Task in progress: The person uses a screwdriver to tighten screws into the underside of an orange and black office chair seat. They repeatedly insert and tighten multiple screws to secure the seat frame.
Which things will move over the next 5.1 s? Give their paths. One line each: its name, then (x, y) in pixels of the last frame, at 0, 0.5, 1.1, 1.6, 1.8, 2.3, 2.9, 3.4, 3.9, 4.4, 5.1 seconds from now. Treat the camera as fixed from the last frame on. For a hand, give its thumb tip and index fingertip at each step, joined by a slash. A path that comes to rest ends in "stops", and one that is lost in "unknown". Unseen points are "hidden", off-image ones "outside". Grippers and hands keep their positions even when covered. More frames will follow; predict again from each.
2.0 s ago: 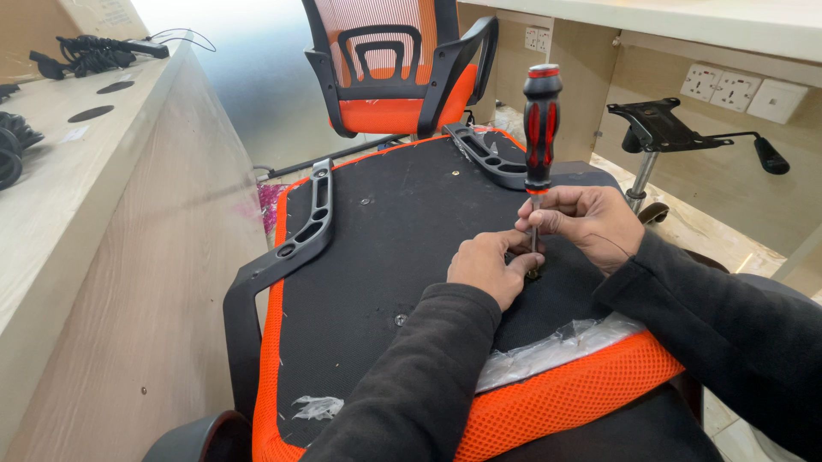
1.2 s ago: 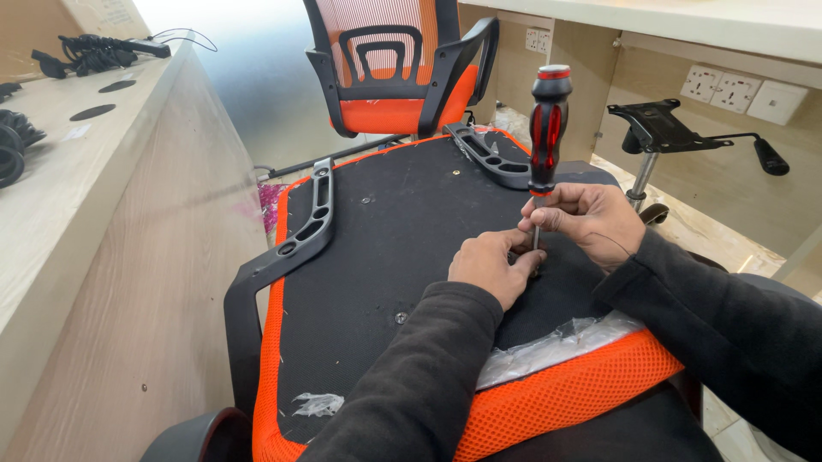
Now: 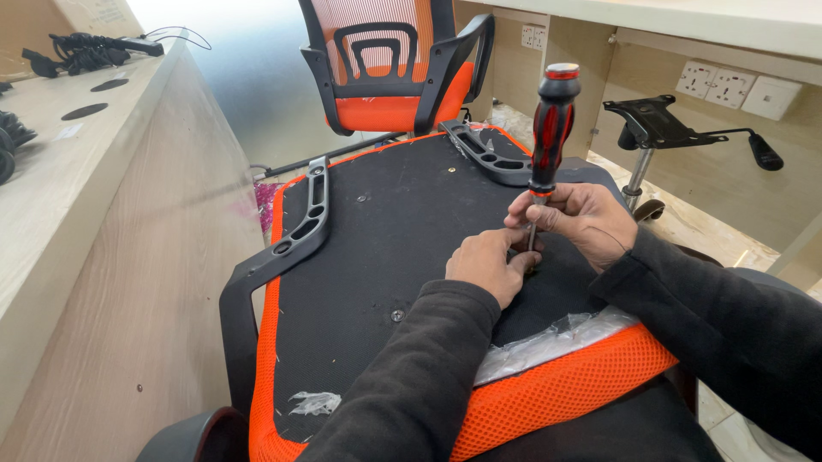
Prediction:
red and black screwdriver: (543, 169) (537, 168) (541, 166) (536, 170) (531, 183) (535, 170) (543, 167) (529, 178) (534, 168) stops
right hand: (533, 212)/(518, 210) (529, 216)/(526, 209) (533, 208)/(518, 210) (534, 215)/(515, 215) (527, 229)/(519, 222) (528, 215)/(531, 212) (530, 213)/(520, 212) (528, 219)/(533, 216) (535, 211)/(520, 211) (531, 221)/(526, 215) (534, 211)/(526, 209)

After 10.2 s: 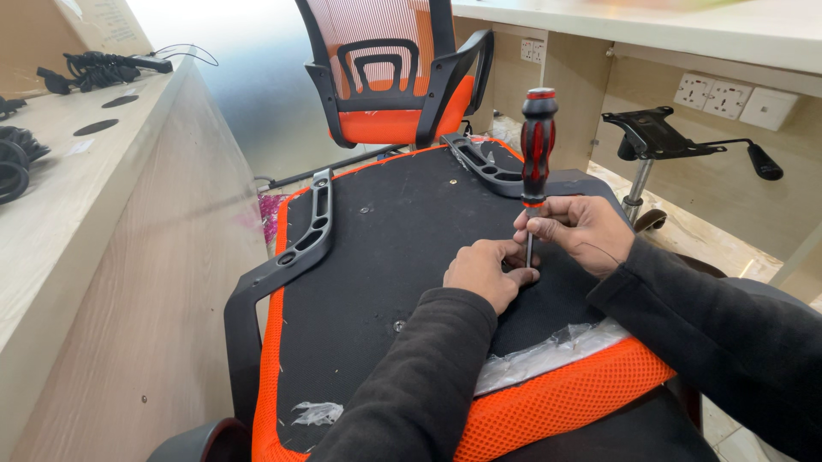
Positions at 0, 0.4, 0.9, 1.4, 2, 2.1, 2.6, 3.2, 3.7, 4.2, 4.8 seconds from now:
red and black screwdriver: (534, 184) (531, 184) (530, 184) (536, 187) (536, 186) (536, 187) (533, 187) (499, 172) (417, 201) (407, 222) (384, 240)
left hand: (536, 275)/(529, 267) (534, 271)/(532, 262) (534, 271)/(529, 265) (537, 275)/(529, 266) (536, 275)/(529, 261) (536, 275)/(529, 263) (536, 275)/(531, 268) (390, 315)/(383, 298) (340, 336)/(338, 320) (394, 336)/(388, 326) (398, 335)/(393, 325)
right hand: (533, 223)/(522, 224) (531, 227)/(518, 226) (531, 228)/(520, 225) (531, 233)/(524, 226) (531, 232)/(523, 228) (531, 232)/(524, 228) (530, 233)/(529, 231) (458, 205)/(458, 211) (399, 230)/(398, 238) (396, 255)/(395, 258) (384, 297)/(388, 293)

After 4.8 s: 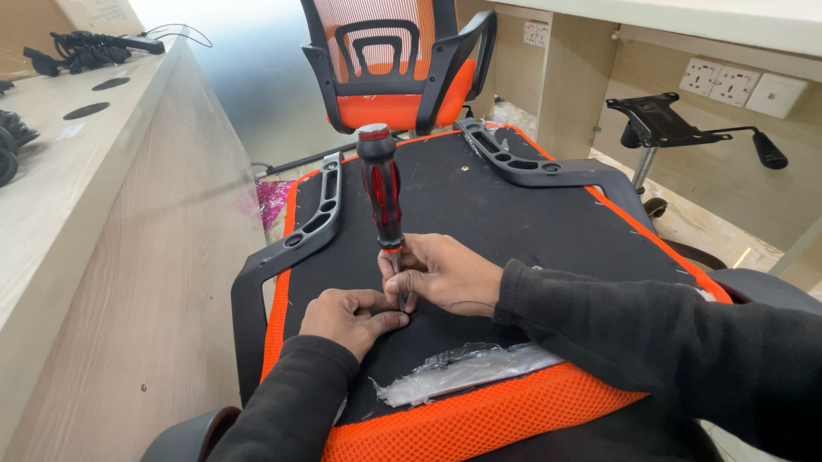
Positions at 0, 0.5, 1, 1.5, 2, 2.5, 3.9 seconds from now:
red and black screwdriver: (389, 225) (384, 223) (381, 219) (371, 223) (344, 225) (348, 226) (354, 226)
right hand: (388, 284)/(393, 279) (390, 279)/(389, 276) (390, 273)/(388, 273) (383, 278)/(383, 275) (346, 234)/(338, 243) (367, 222)/(343, 228) (367, 228)/(349, 243)

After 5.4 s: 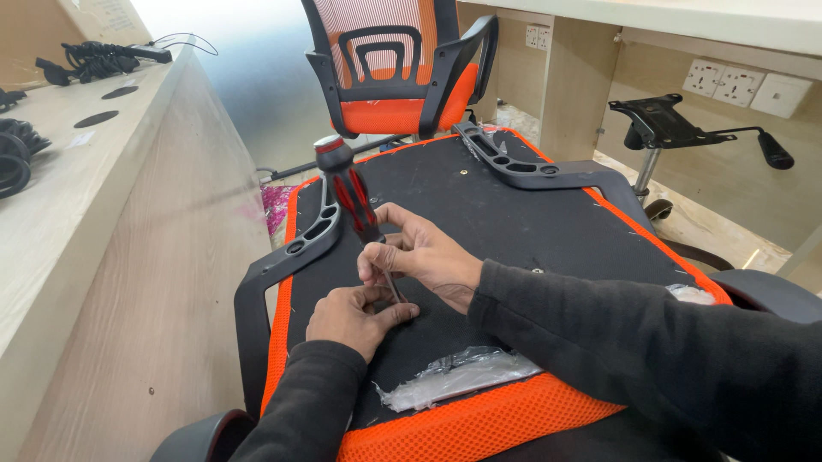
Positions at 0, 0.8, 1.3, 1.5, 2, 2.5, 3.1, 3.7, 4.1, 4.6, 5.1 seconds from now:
red and black screwdriver: (366, 226) (364, 228) (365, 228) (369, 224) (365, 224) (369, 222) (359, 226) (373, 219) (373, 223) (375, 225) (382, 220)
left hand: (415, 310)/(391, 307) (418, 313)/(397, 314) (420, 319)/(400, 316) (421, 317)/(398, 316) (417, 306)/(400, 308) (399, 298)/(400, 285) (409, 304)/(406, 296) (409, 302)/(407, 291) (411, 308)/(404, 300) stops
right hand: (368, 246)/(360, 233) (367, 250)/(360, 235) (372, 236)/(356, 243) (371, 248)/(366, 231) (373, 231)/(358, 239) (371, 260)/(358, 243) (382, 265)/(371, 263) (387, 260)/(378, 260) (383, 266)/(384, 260) stops

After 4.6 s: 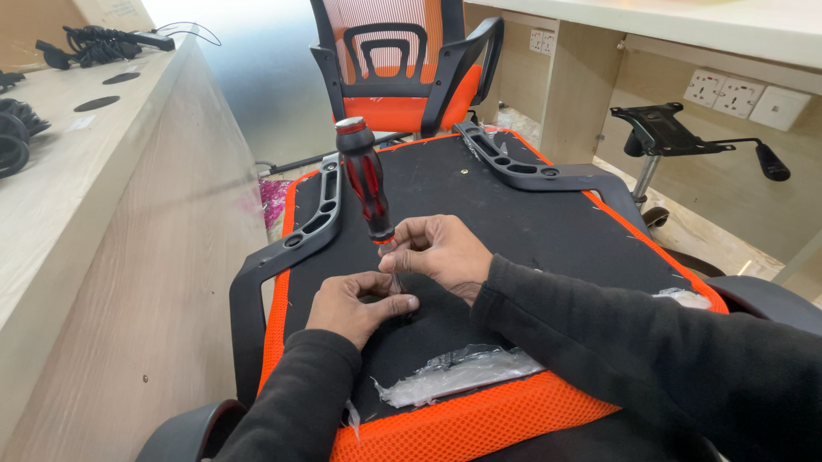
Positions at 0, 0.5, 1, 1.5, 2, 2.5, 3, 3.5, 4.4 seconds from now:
red and black screwdriver: (378, 218) (385, 214) (391, 207) (381, 210) (381, 210) (384, 208) (387, 207) (373, 216) (360, 222)

